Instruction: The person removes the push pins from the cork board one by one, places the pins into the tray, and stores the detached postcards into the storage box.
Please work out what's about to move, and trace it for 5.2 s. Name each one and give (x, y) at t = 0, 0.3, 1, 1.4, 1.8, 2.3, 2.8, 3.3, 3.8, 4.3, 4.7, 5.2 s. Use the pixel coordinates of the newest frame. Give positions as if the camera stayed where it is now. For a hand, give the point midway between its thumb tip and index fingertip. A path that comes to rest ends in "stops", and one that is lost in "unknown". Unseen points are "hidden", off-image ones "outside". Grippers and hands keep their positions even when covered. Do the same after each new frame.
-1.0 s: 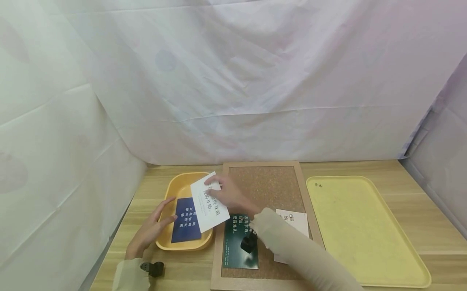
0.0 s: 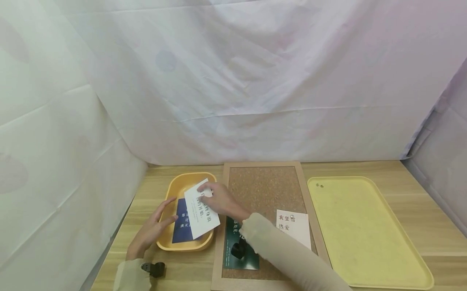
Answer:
white postcard with dark text: (201, 209) (200, 210) (196, 211) (195, 213) (193, 214) (192, 217) (190, 219) (189, 220) stops
right hand: (198, 197) (196, 197) (192, 198) (193, 200) (191, 201) (192, 203) (191, 205) stops

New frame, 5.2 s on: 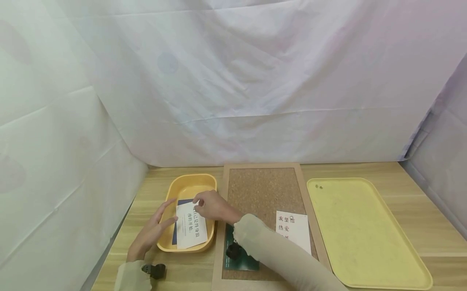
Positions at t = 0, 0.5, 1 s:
right hand: (194, 208) (195, 203) (205, 200)

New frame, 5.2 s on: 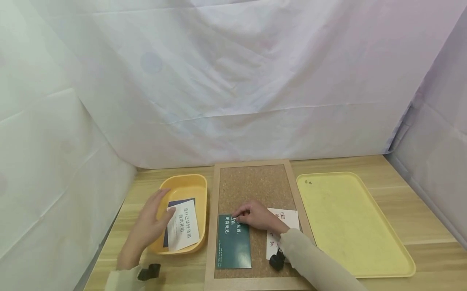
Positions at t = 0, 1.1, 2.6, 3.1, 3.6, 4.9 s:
left hand: (172, 200) (226, 219) (247, 254) unknown

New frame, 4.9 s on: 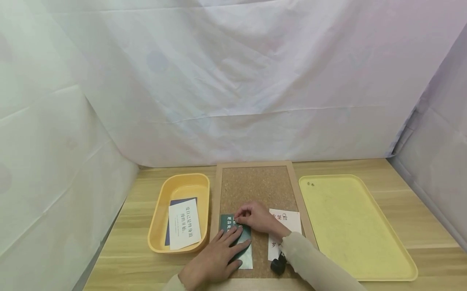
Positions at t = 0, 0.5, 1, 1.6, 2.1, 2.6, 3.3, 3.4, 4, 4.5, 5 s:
small push pin: (236, 218) (236, 218) (238, 216) (242, 213) (250, 211) (257, 209) (269, 206) (271, 205) (286, 200) (298, 197) (308, 194)
right hand: (235, 222) (236, 220) (238, 218) (244, 216) (251, 213) (259, 211) (271, 208) (274, 207) (289, 202) (301, 198) (311, 195)

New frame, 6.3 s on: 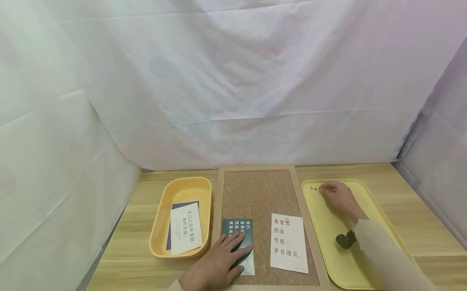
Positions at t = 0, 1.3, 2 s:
right hand: (323, 190) (324, 189) (303, 192)

